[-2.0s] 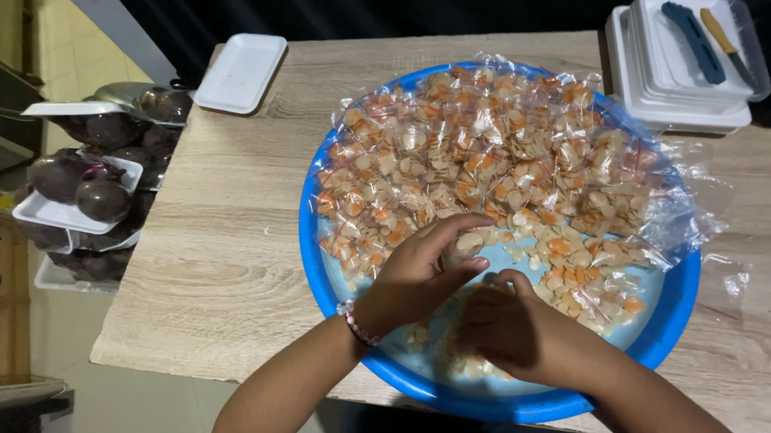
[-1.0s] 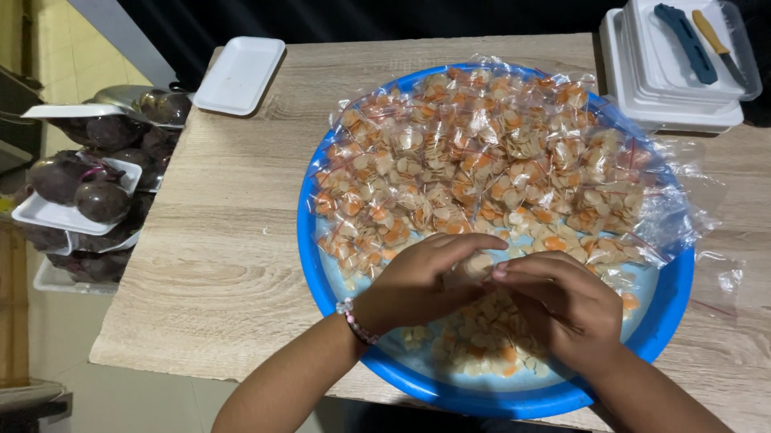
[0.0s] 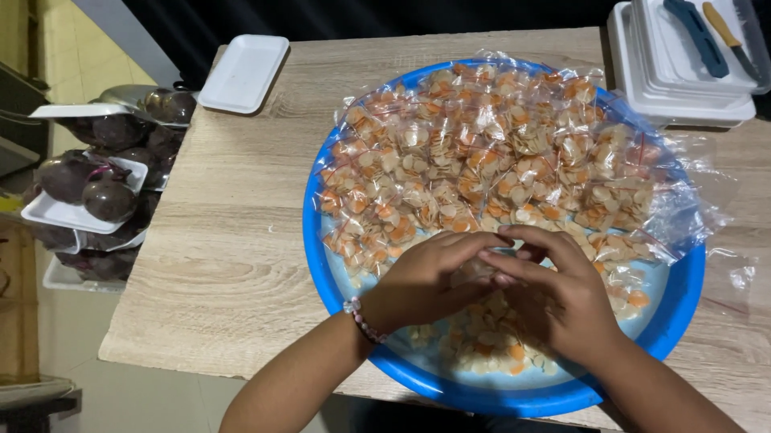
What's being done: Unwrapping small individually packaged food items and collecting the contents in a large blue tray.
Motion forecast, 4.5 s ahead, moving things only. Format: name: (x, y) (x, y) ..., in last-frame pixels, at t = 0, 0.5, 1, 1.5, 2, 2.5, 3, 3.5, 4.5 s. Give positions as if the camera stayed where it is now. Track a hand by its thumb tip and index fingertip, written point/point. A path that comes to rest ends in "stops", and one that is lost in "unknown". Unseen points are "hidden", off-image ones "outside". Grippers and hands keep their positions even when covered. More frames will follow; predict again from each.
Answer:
small clear plastic packet of chips: (477, 269) (449, 223) (453, 228) (464, 243) (477, 265) (476, 264) (473, 258) (473, 258) (487, 270)
left hand: (496, 289)/(512, 249) (467, 234)/(459, 185) (475, 245)/(468, 193) (486, 254)/(484, 227) (492, 285)/(494, 257) (493, 287)/(491, 257) (488, 277)/(488, 252) (493, 276)/(488, 248) (499, 292)/(492, 272)
right hand: (503, 279)/(487, 256) (481, 315)/(451, 277) (473, 326)/(480, 337) (489, 305)/(482, 287) (501, 278)/(501, 256) (501, 274)/(503, 251) (499, 279)/(500, 246) (502, 275)/(505, 249) (506, 281)/(509, 244)

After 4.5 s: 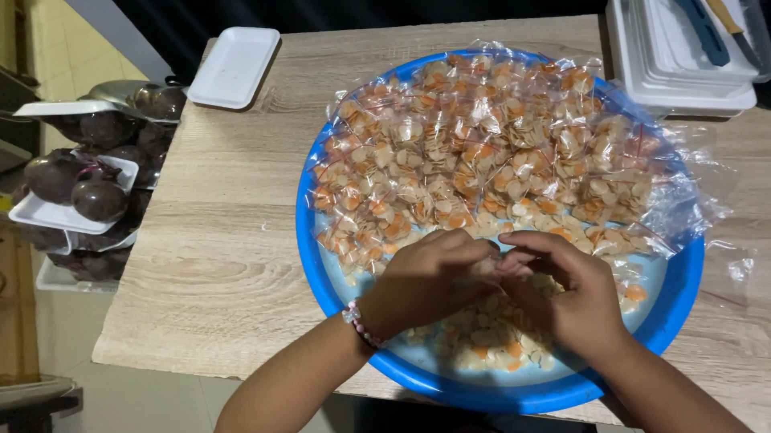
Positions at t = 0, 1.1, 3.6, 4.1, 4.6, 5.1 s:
left hand: (497, 291)/(489, 271) (488, 286)/(486, 269) (321, 183)/(309, 195) (459, 249)/(449, 229) (473, 257)/(460, 243) (481, 276)/(466, 268)
right hand: (504, 279)/(506, 241) (494, 297)/(490, 256) unknown

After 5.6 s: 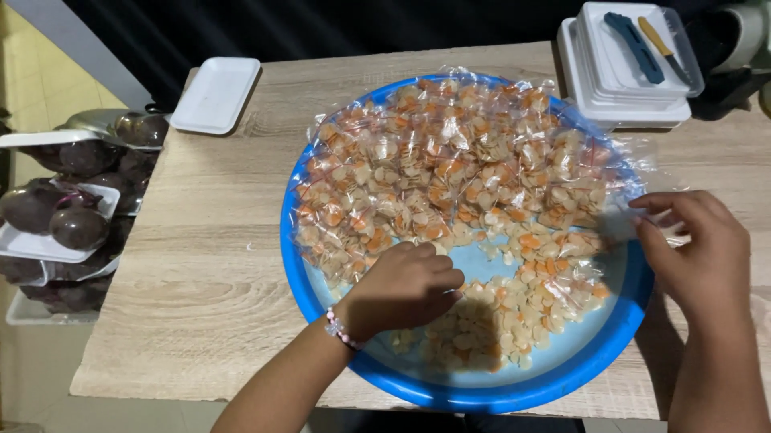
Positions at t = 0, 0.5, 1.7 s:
small empty clear plastic bag: (626, 224) (455, 263) (441, 290)
left hand: (459, 293)/(445, 290) (457, 266)/(450, 257) (436, 298)/(415, 287)
right hand: (639, 229)/(633, 204) (462, 261)/(472, 262) (456, 296)/(451, 292)

